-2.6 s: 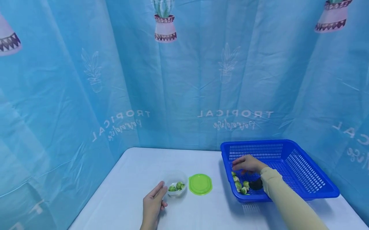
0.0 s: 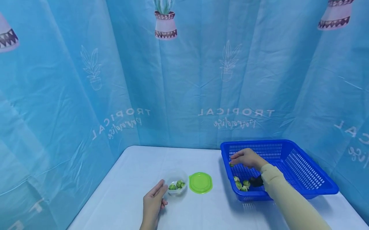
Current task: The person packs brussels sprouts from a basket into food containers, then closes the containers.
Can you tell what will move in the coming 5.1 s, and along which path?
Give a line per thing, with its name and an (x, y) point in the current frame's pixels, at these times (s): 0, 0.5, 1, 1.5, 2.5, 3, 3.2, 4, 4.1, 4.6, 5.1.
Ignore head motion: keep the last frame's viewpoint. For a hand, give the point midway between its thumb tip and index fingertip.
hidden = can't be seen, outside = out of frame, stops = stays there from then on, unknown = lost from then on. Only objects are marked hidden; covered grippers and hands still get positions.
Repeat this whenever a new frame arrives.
small green brussels sprout: (232, 164) (231, 160) (229, 158) (223, 158) (207, 162) (197, 167) (192, 169) (185, 179) (185, 180) (179, 175) (175, 178)
right hand: (226, 160) (226, 156) (225, 154) (219, 153) (204, 157) (194, 162) (190, 164) (183, 174) (182, 174) (176, 172) (174, 173)

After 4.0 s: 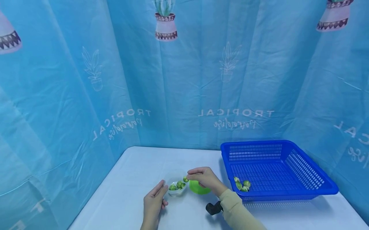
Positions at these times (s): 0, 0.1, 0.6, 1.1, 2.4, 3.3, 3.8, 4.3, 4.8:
small green brussels sprout: (186, 180) (185, 180) (179, 176) (176, 178) (175, 182) stops
right hand: (183, 174) (183, 174) (177, 172) (174, 173) (179, 174) (189, 173) (196, 173) (205, 171) (217, 167)

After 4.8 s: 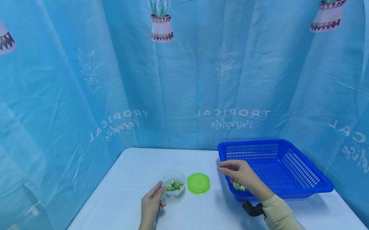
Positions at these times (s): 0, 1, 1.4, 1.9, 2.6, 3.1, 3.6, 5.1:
pale green brussels sprout: (234, 179) (234, 179) (234, 179) (234, 179) (234, 179) (234, 178) (234, 178) (231, 167)
right hand: (214, 166) (225, 157) (226, 153) (223, 159) (226, 168) (228, 177) (229, 178) (224, 165)

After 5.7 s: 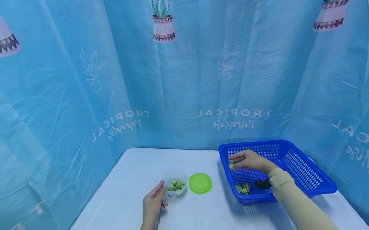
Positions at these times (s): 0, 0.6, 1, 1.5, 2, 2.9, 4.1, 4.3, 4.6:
pale green brussels sprout: (232, 165) (223, 161) (216, 160) (206, 159) (196, 163) (182, 173) (177, 184) stops
right hand: (225, 163) (217, 159) (210, 158) (201, 156) (191, 159) (178, 170) (172, 180) stops

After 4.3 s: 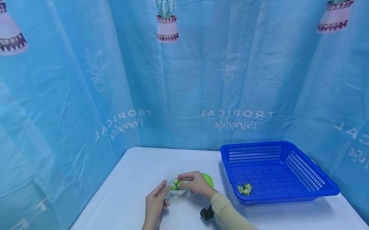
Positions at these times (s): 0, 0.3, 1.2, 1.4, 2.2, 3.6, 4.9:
right hand: (174, 180) (173, 181) (175, 176) (176, 176) (187, 176) (217, 166) (231, 163)

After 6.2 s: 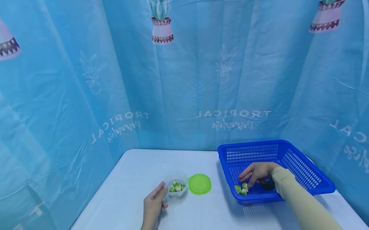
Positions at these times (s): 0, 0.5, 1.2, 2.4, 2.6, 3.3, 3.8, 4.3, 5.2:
leafy green brussels sprout: (245, 186) (245, 186) (244, 183) (235, 166) (234, 166) (233, 164) (232, 162) (227, 160) (216, 160)
right hand: (239, 182) (239, 183) (238, 181) (230, 163) (230, 163) (228, 161) (226, 159) (223, 157) (212, 158)

